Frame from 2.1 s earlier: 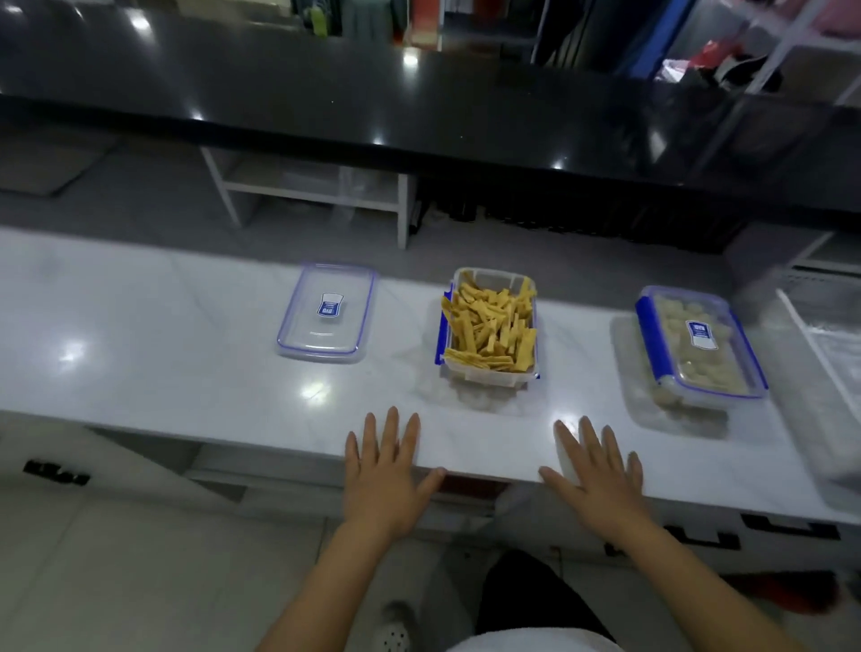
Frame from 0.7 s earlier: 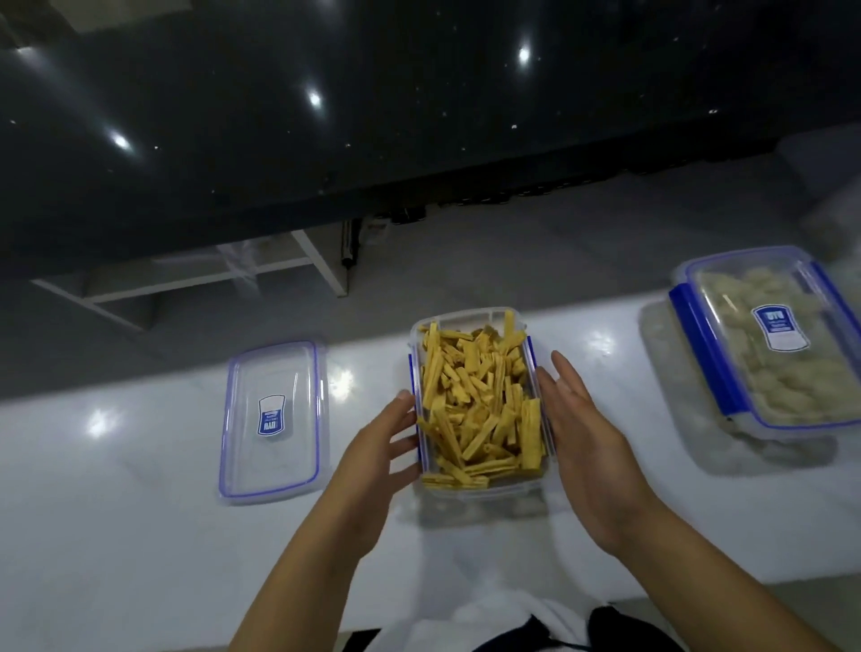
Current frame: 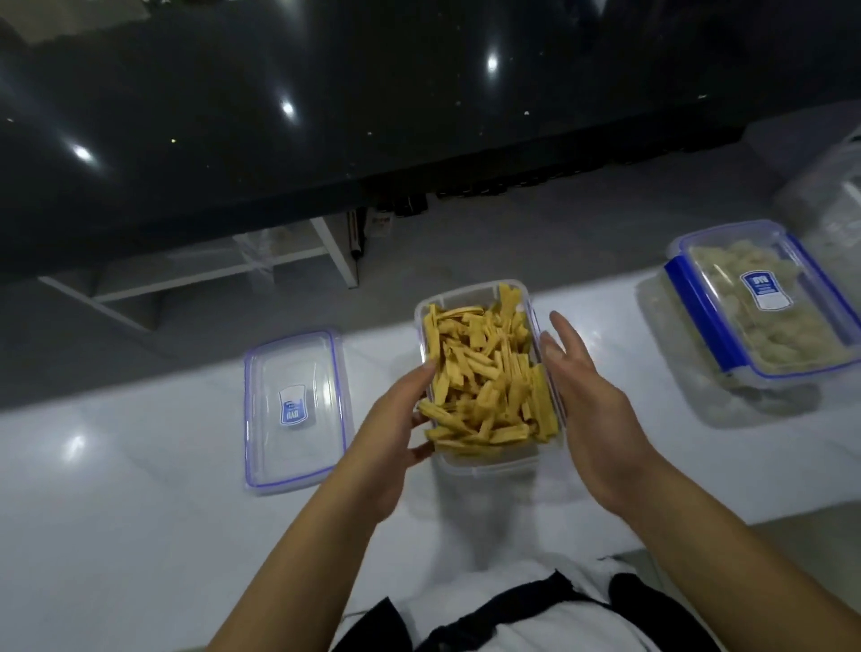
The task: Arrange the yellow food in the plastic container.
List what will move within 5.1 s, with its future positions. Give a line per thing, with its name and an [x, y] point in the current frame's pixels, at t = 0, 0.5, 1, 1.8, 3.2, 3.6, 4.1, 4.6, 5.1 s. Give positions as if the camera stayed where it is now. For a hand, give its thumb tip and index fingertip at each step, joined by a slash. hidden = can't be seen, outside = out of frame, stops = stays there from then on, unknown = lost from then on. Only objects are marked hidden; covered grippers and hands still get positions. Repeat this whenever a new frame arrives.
left hand: [433, 359]/[458, 368] [456, 447]/[432, 370] [457, 447]/[460, 428] [421, 385]/[406, 365] [462, 428]/[456, 386] [440, 427]/[446, 413] [421, 404]/[422, 396] [460, 432]/[461, 421] [436, 392]/[432, 356]
right hand: [544, 344]/[540, 307] [460, 438]/[464, 371] [468, 375]/[471, 322] [466, 429]/[472, 367] [509, 392]/[507, 362] [489, 456]/[486, 447] [499, 454]/[496, 413] [496, 447]/[499, 385] [445, 368]/[461, 316]

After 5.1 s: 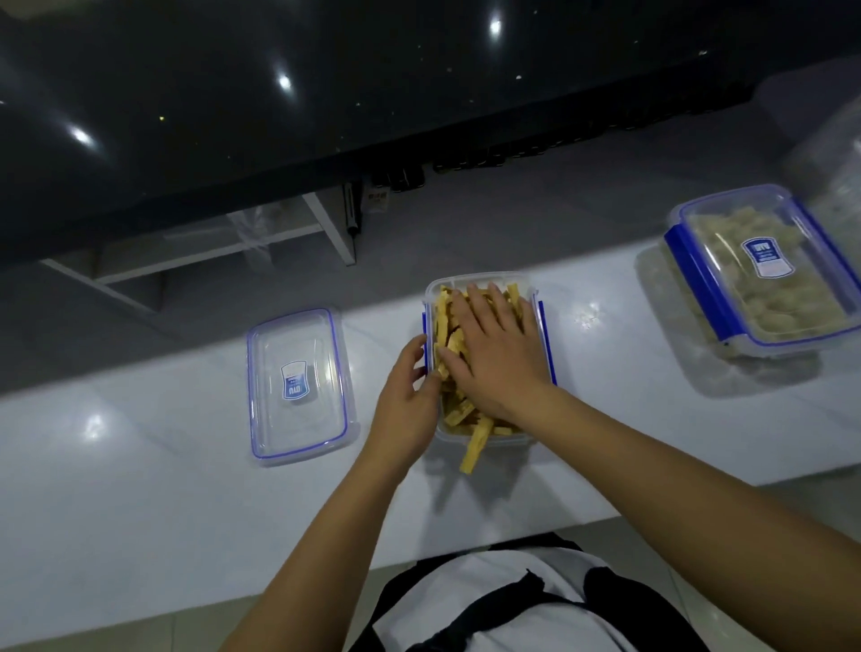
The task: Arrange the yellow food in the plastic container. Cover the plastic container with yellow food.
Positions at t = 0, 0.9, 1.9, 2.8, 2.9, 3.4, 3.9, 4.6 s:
clear lid with blue rim: [297, 384] [297, 384] [297, 384] [297, 384] [297, 384] [295, 383] [333, 352] [488, 369]
yellow food stick: [476, 445] [476, 445] [421, 435] hidden hidden hidden hidden hidden
left hand: [432, 365]/[428, 330] [448, 438]/[420, 378] [399, 445]/[396, 441] [438, 304]/[426, 269] [397, 332]/[369, 297] [355, 412]/[279, 358] [402, 423]/[310, 310] [466, 410]/[438, 344]
right hand: [441, 341]/[457, 290] [452, 349]/[466, 302] [447, 329]/[457, 297] [458, 347]/[478, 288] [434, 343]/[451, 284] [425, 339]/[447, 296] [422, 364]/[441, 313] [540, 366]/[562, 318]

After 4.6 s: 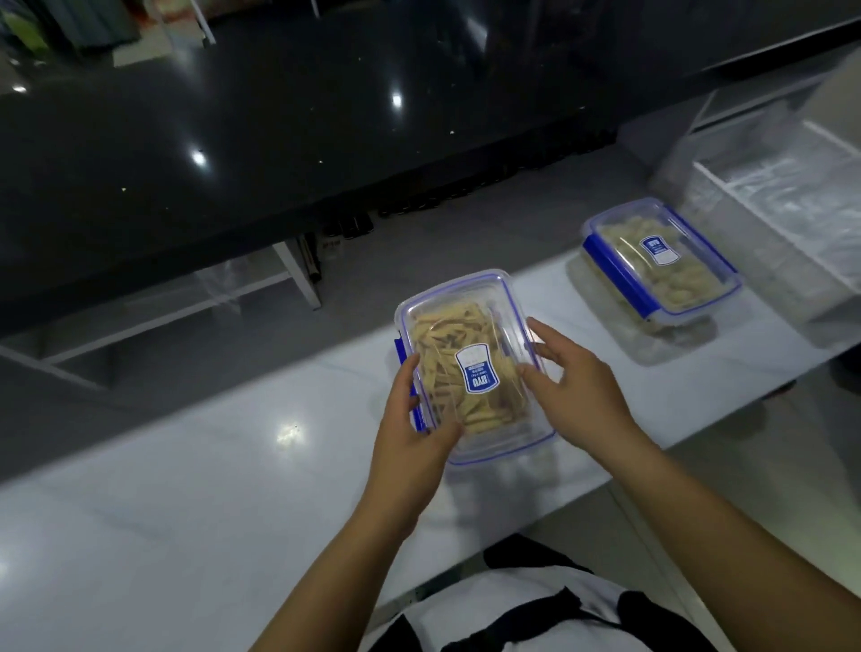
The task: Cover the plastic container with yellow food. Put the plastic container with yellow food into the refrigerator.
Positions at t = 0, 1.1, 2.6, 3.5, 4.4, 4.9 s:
clear plastic container with yellow food: [471, 376] [460, 371] [469, 370] [465, 357] [502, 378] outside
clear lid with blue rim: [475, 367] [461, 363] [467, 360] [465, 344] [500, 374] outside
left hand: [464, 406]/[429, 352] [433, 378]/[384, 350] [432, 377]/[398, 345] [437, 377]/[403, 353] [459, 417]/[444, 361] outside/[810, 480]
right hand: [517, 357]/[525, 315] [436, 369]/[437, 320] [501, 355]/[511, 325] [510, 355]/[511, 319] [547, 429]/[567, 383] outside

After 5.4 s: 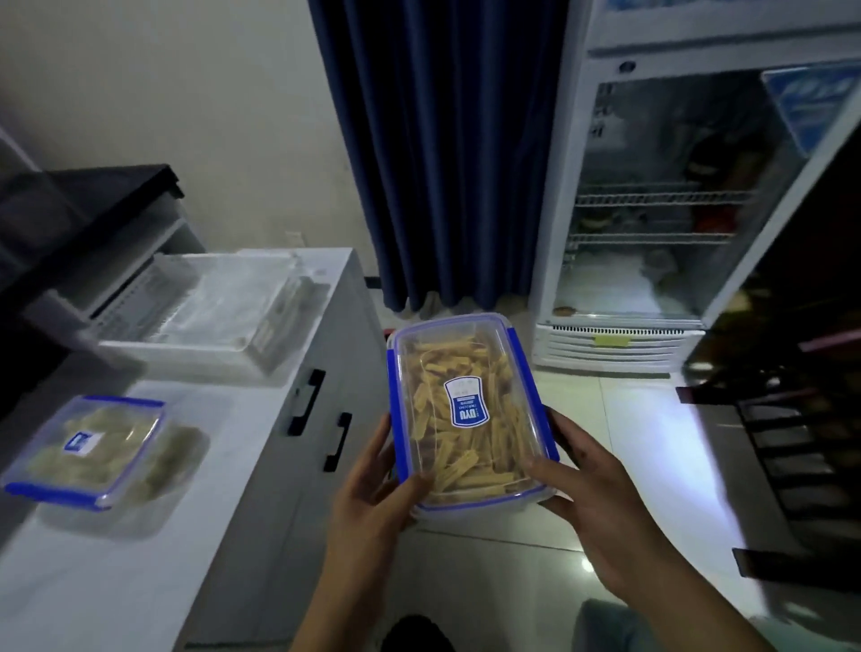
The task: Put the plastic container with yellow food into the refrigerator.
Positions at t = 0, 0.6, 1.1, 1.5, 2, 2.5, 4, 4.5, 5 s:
clear plastic container with yellow food: [467, 414] [571, 246] [661, 211] [688, 186] [690, 175] [742, 248] outside outside [719, 182]
clear lid with blue rim: [465, 406] [572, 233] [665, 196] [694, 171] [695, 160] [751, 230] outside outside [725, 167]
glass refrigerator door: [673, 195] [673, 195] [673, 195] [659, 188] [659, 200] [721, 221] outside outside outside
left hand: [431, 475]/[395, 416] [534, 254]/[526, 221] [596, 169]/[586, 156] [586, 130]/[572, 126] [593, 140]/[576, 136] [666, 203]/[670, 173] outside outside [686, 181]/[676, 175]
right hand: [530, 457]/[530, 407] [597, 259]/[613, 239] [680, 222]/[689, 220] [712, 191]/[717, 194] [700, 186]/[717, 186] [731, 277]/[756, 285] outside outside [744, 197]/[767, 193]

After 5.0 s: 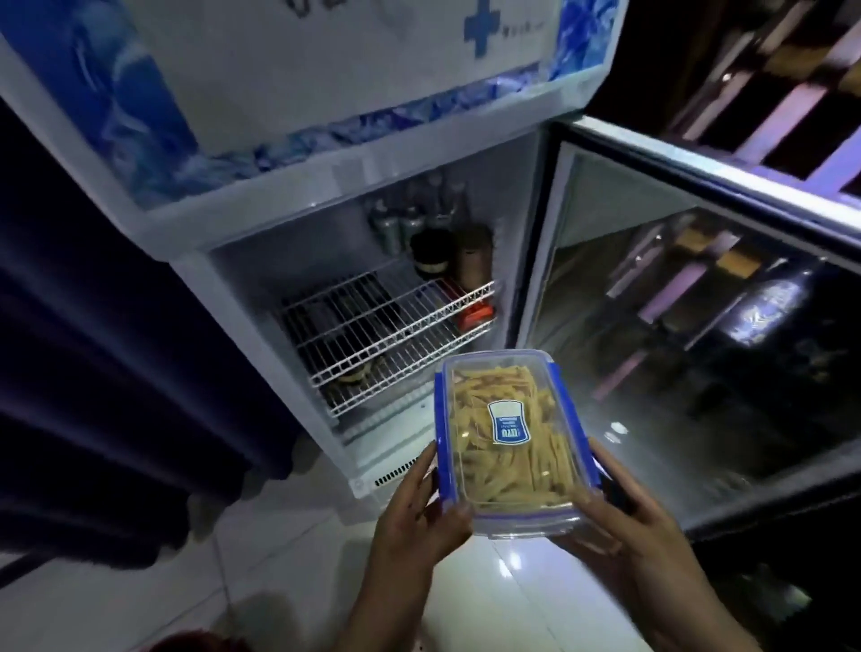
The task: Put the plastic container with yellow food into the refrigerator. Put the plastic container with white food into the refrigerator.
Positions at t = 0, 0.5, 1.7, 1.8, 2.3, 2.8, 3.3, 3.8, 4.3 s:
clear plastic container with yellow food: [511, 441] [444, 344] [405, 289] stops
clear lid with blue rim: [510, 429] [440, 332] [403, 278] stops
left hand: [479, 512]/[445, 447] [417, 374]/[389, 344] [426, 333]/[406, 299] [425, 333]/[402, 298] [430, 341]/[401, 304] [431, 346]/[403, 305] [420, 375]/[375, 342] outside unknown
right hand: [572, 498]/[580, 439] [489, 363]/[484, 332] [451, 329]/[431, 290] [447, 325]/[427, 288] [439, 327]/[425, 293] [437, 334]/[425, 292] [434, 357]/[415, 316] outside outside

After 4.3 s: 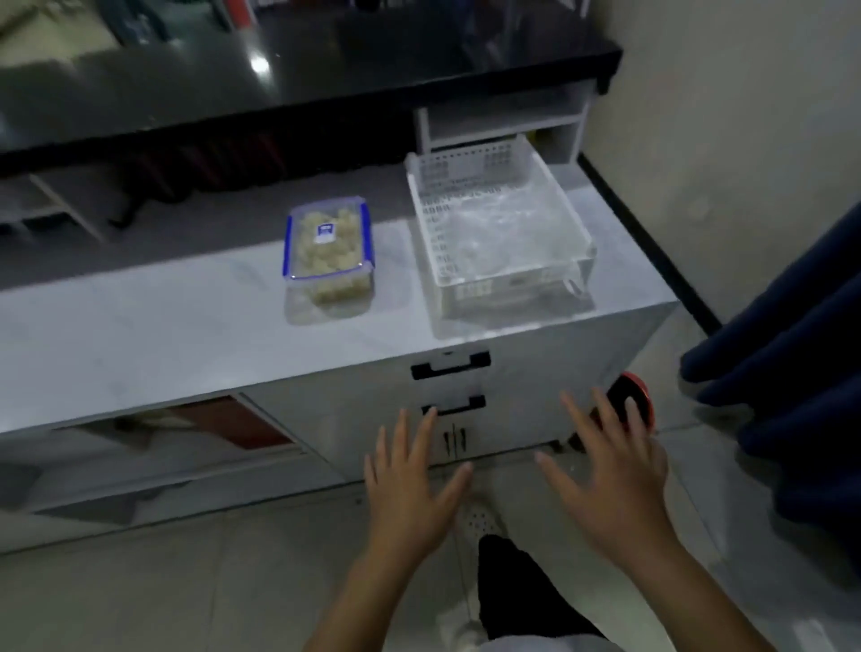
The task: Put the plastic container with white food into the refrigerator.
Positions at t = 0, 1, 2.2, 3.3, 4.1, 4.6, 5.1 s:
lidded plastic container with white food: [328, 249] [329, 241] [308, 319] outside outside outside outside
left hand: [465, 457]/[428, 402] [328, 356]/[294, 327] [251, 324]/[256, 293] outside outside outside outside
right hand: [535, 447]/[563, 387] [300, 246]/[304, 222] [320, 344]/[346, 315] outside outside outside outside

